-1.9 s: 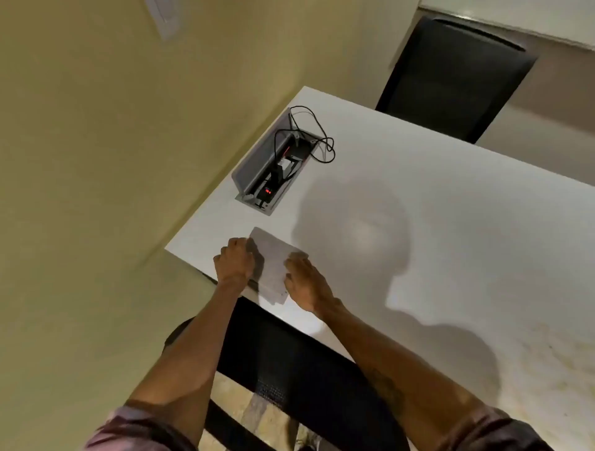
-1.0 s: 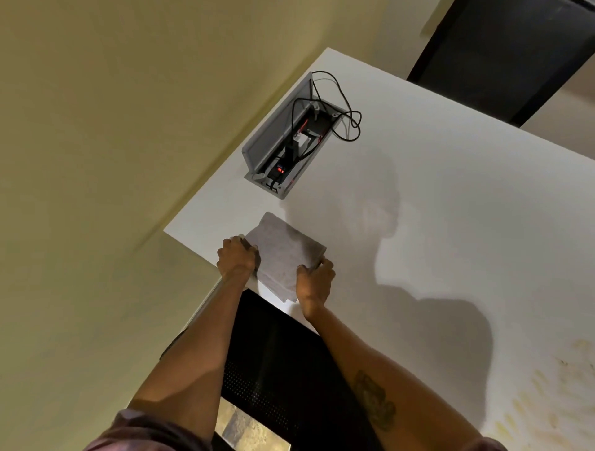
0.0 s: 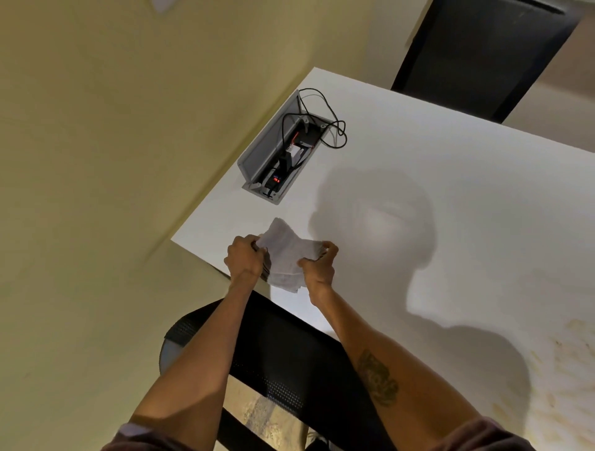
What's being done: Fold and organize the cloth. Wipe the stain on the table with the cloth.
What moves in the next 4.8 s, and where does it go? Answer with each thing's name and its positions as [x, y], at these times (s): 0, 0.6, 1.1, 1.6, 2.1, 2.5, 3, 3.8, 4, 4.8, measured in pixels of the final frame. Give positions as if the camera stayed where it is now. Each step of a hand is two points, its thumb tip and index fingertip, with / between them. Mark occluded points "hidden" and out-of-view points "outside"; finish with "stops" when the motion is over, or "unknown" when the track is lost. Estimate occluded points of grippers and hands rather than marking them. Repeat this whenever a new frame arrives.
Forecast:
grey folded cloth: [287, 254] [438, 278] outside outside outside outside outside outside outside outside
left hand: [262, 247]/[259, 240] [413, 286]/[418, 302] [578, 404]/[565, 387] [505, 368]/[492, 353] [506, 366]/[488, 341] [516, 354]/[507, 333] [520, 347]/[521, 327] [516, 342]/[521, 326] [516, 341]/[520, 323] [516, 339]/[515, 321]
right hand: [304, 264]/[317, 248] [438, 261]/[428, 269] outside outside outside outside outside outside outside outside

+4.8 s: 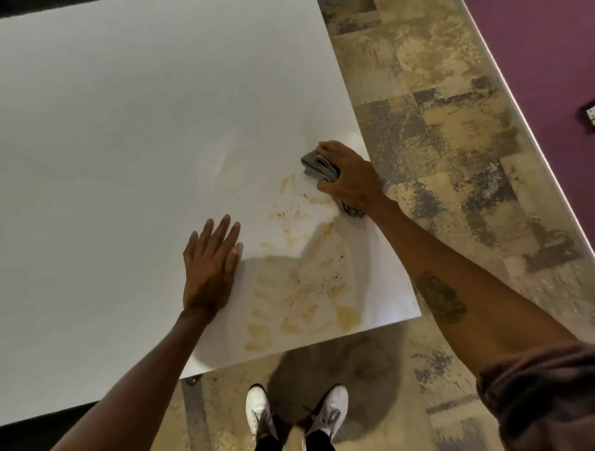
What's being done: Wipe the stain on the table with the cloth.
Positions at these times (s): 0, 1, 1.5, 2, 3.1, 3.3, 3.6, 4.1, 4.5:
grey folded cloth: [333, 180] [348, 295] [340, 195] [317, 164] [307, 312] [304, 307] [288, 262] [279, 243] [269, 299]
left hand: [234, 247]/[234, 225] [216, 251]/[213, 258] [209, 243]/[206, 229] [212, 243]/[203, 217] [203, 276]/[201, 246] [204, 274]/[202, 245] [208, 275]/[203, 244] [203, 273]/[201, 244] [203, 277]/[193, 249]
right hand: [319, 185]/[321, 150] [336, 276]/[372, 266] [327, 177]/[360, 168] [290, 154]/[306, 127] [275, 300]/[301, 265] [277, 293]/[301, 264] [262, 250]/[279, 222] [243, 235]/[259, 205] [233, 296]/[238, 263]

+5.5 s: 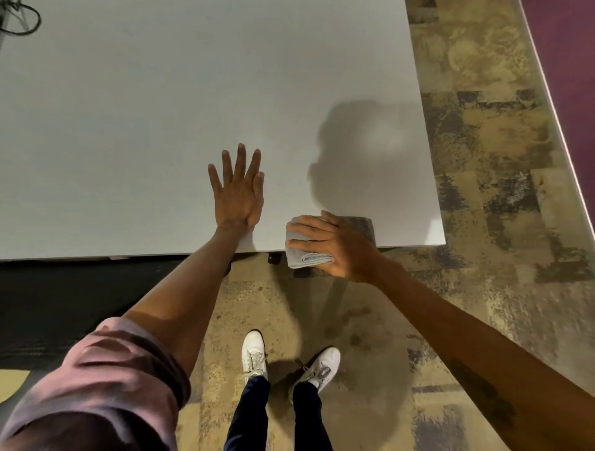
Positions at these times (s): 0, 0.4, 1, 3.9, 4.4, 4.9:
grey folded cloth: [327, 241] [311, 240] [310, 242] hidden hidden [444, 84]
left hand: [258, 175]/[253, 152] [258, 172]/[253, 150] [256, 173]/[252, 153] [333, 176]/[317, 148] [337, 174]/[316, 149] [334, 179]/[316, 149]
right hand: [310, 257]/[290, 239] [289, 249]/[272, 237] [293, 258]/[275, 247] unknown

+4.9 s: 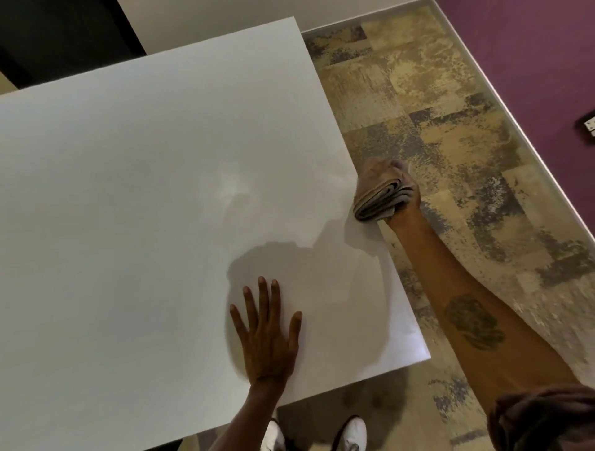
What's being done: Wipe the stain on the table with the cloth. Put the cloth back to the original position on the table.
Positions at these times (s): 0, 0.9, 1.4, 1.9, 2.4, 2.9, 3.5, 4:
grey folded cloth: [382, 190] [394, 305] [368, 237] [326, 200] [273, 273] [253, 371] [84, 391] outside
left hand: [296, 313]/[269, 282] [206, 321]/[185, 294] [195, 311]/[177, 287] [194, 309]/[178, 289] [191, 312]/[175, 289] [166, 321]/[170, 300] outside outside
right hand: [402, 174]/[380, 167] [414, 300]/[427, 281] [383, 223]/[396, 205] [332, 185]/[325, 168] [272, 259]/[257, 242] [251, 354]/[230, 336] [70, 359]/[85, 376] outside

